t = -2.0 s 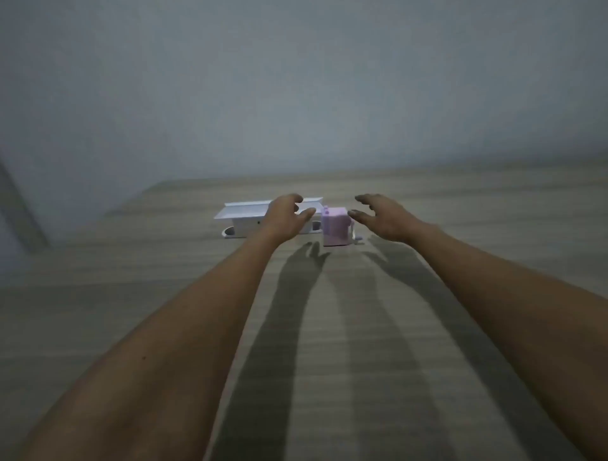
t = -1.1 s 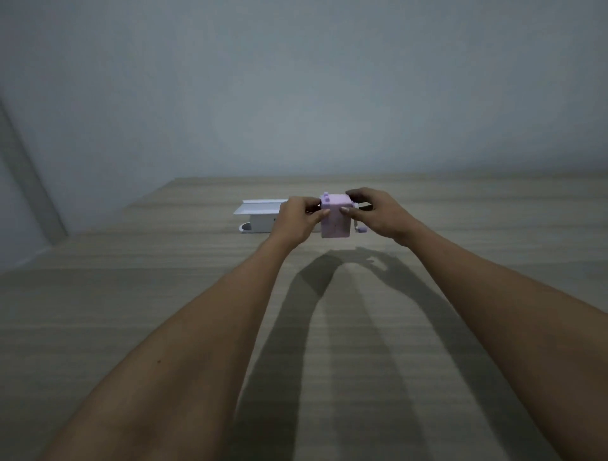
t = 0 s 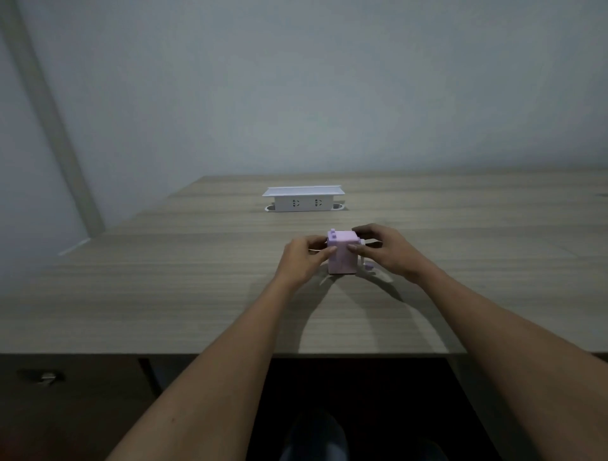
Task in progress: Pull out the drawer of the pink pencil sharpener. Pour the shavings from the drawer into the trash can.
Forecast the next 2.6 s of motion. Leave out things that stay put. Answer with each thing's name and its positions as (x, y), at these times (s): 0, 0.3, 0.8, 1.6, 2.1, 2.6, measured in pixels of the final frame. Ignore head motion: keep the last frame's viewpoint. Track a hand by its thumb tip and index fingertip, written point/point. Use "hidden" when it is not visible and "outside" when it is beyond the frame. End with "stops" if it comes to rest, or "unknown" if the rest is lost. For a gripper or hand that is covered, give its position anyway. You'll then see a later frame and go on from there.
pink sharpener drawer: hidden hidden (325, 262) (343, 206) (534, 201) outside
left hand: (333, 250)/(332, 241) (341, 269)/(325, 243) (321, 276)/(313, 251) (333, 224)/(322, 197) (518, 218)/(505, 200) outside
right hand: (352, 247)/(353, 233) (353, 260)/(352, 237) (355, 265)/(352, 244) (358, 221)/(357, 199) (559, 220)/(548, 197) outside

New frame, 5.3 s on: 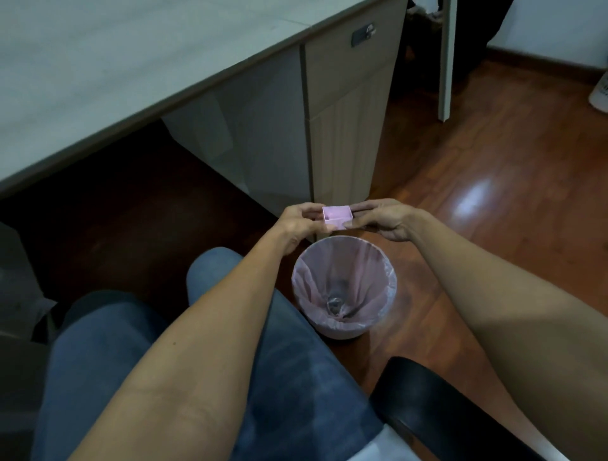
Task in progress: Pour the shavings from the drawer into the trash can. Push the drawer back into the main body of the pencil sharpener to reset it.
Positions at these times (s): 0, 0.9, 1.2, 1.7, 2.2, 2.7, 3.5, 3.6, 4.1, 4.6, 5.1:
pink sharpener drawer: (337, 217) (278, 3) outside outside outside outside outside outside hidden hidden hidden
left hand: (330, 234)/(325, 215) (271, 34)/(269, 9) outside outside outside outside outside outside outside outside outside
right hand: (349, 231)/(342, 217) (301, 23)/outside outside outside outside outside outside outside outside outside outside

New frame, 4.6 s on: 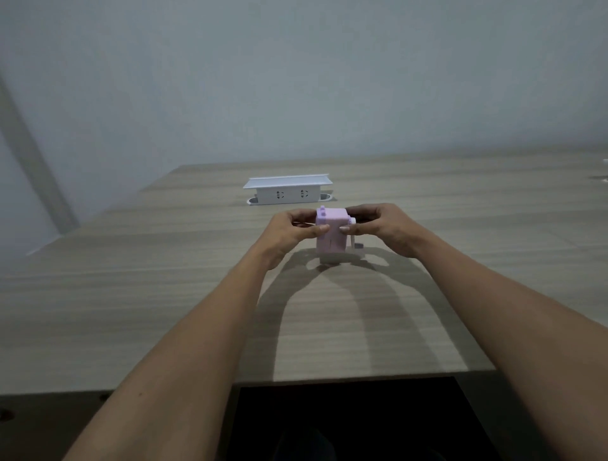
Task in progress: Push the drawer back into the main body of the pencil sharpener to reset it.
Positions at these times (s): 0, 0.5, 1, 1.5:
pink pencil sharpener: (332, 230) (323, 202) (322, 192) (323, 195)
left hand: (325, 232)/(322, 216) (318, 204)/(314, 193) (316, 193)/(309, 184) (318, 196)/(311, 189)
right hand: (346, 233)/(340, 215) (332, 204)/(329, 190) (330, 193)/(328, 182) (331, 195)/(330, 184)

